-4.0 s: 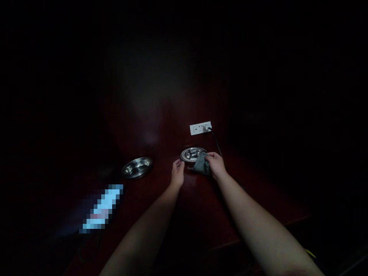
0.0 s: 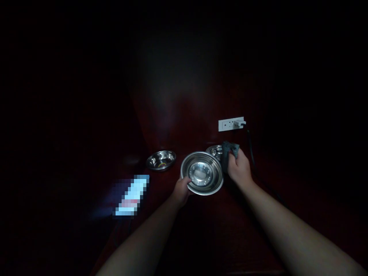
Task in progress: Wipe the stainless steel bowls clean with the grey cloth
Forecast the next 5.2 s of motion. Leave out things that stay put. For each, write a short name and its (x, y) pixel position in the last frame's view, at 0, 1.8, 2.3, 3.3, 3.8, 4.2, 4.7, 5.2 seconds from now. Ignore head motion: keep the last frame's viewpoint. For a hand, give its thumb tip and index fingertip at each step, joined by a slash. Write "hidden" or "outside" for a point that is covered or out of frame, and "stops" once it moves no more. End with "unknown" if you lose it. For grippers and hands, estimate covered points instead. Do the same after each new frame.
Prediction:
stainless steel bowl: hidden hidden (209, 179) (203, 175) (203, 173) (200, 172) (199, 172) (196, 169)
grey cloth: (229, 154) (202, 183) (203, 181) (205, 173) (214, 168) (199, 181) (199, 183) (196, 179)
right hand: (228, 155)/(224, 154) (201, 190)/(194, 179) (202, 187)/(193, 179) (214, 183)/(203, 180) (220, 166)/(213, 157) (206, 194)/(192, 186) (202, 195)/(194, 187) (200, 195)/(192, 185)

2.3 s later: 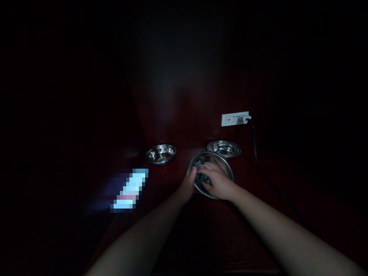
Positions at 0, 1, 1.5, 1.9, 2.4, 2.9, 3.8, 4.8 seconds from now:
stainless steel bowl: (210, 175) (204, 170) (204, 169) (201, 167) (200, 167) (196, 164) (200, 165) (199, 166)
grey cloth: (204, 177) (206, 169) (216, 163) (200, 176) (200, 178) (197, 175) (202, 183) (201, 183)
left hand: (195, 167)/(200, 164) (194, 172)/(193, 162) (192, 171)/(190, 161) (189, 170)/(189, 160) (188, 170)/(187, 157) stops
right hand: (203, 183)/(194, 174) (215, 179)/(204, 175) (222, 162)/(215, 152) (207, 190)/(192, 181) (203, 191)/(195, 182) (201, 192)/(193, 180) (202, 191)/(193, 179) (202, 190)/(196, 185)

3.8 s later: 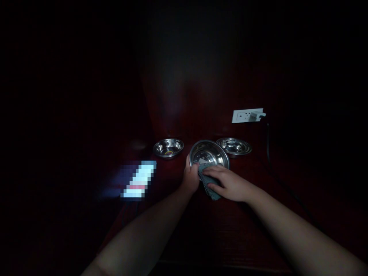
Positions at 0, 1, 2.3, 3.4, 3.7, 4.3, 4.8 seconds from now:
right hand: (210, 186)/(201, 174) (210, 185)/(204, 180) (210, 187)/(206, 182) (210, 181)/(209, 179) (210, 180)/(209, 179) (210, 184)/(206, 182) (210, 186)/(204, 178)

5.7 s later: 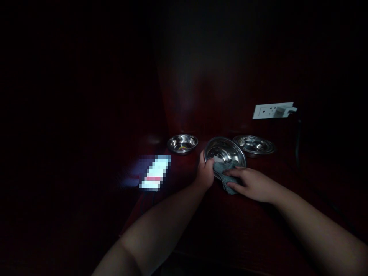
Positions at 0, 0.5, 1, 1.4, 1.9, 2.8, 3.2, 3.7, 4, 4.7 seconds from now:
stainless steel bowl: (224, 159) (224, 157) (220, 156) (229, 158) (230, 161) (232, 166) (231, 165) (238, 169) (245, 177) (238, 171)
grey cloth: (227, 173) (226, 170) (232, 160) (233, 163) (238, 160) (239, 159) (239, 155) (235, 156) (232, 160) (227, 174)
left hand: (212, 159)/(210, 148) (211, 157)/(208, 148) (211, 156)/(204, 148) (221, 161)/(211, 147) (221, 163)/(214, 149) (221, 163)/(219, 152) (219, 163)/(217, 153) (226, 168)/(223, 155) (234, 170)/(233, 155) (220, 158)/(225, 154)
right hand: (229, 184)/(222, 176) (232, 183)/(222, 174) (247, 162)/(242, 159) (240, 165)/(247, 159) (246, 160)/(244, 153) (243, 163)/(248, 153) (247, 156)/(247, 147) (244, 157)/(244, 153) (238, 160)/(235, 157) (229, 181)/(225, 179)

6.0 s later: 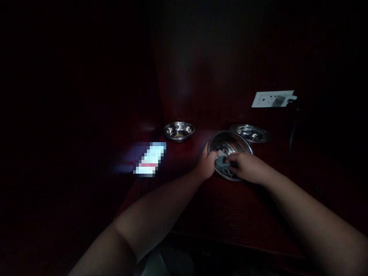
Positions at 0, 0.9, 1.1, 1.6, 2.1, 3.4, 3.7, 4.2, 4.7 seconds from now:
stainless steel bowl: (230, 155) (232, 158) (230, 156) (231, 155) (233, 157) (235, 160) (230, 156) (230, 155) (241, 165)
grey cloth: (224, 165) (227, 149) (227, 152) (222, 163) (222, 164) (227, 147) (227, 154) (221, 163) (227, 159)
left hand: (217, 151)/(219, 142) (221, 153)/(221, 142) (218, 152)/(219, 140) (217, 149)/(219, 140) (218, 147)/(222, 146) (222, 157)/(223, 146) (218, 154)/(219, 142) (217, 152)/(218, 143) (227, 157)/(229, 153)
right hand: (230, 168)/(226, 168) (237, 149)/(229, 148) (238, 155)/(230, 155) (228, 168)/(223, 168) (226, 171)/(218, 166) (236, 150)/(230, 148) (236, 157)/(230, 155) (225, 169)/(222, 165) (227, 161)/(221, 157)

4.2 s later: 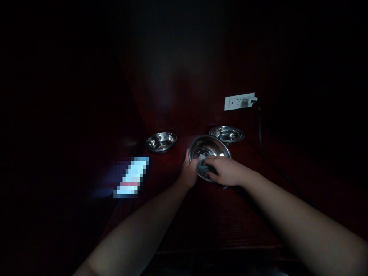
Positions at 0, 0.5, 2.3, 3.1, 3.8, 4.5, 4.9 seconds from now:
stainless steel bowl: (210, 159) (220, 166) (207, 157) (220, 162) (216, 163) (210, 161) (211, 161)
grey cloth: (204, 167) (208, 163) hidden (210, 164) (209, 154) (212, 170) (209, 173)
left hand: (198, 158)/(198, 148) (207, 161)/(209, 157) (199, 159)/(194, 144) (208, 160)/(207, 147) (205, 159)/(205, 152) (198, 155)/(199, 151) (197, 155)/(199, 153)
right hand: (208, 173)/(205, 170) (208, 165)/(203, 162) unknown

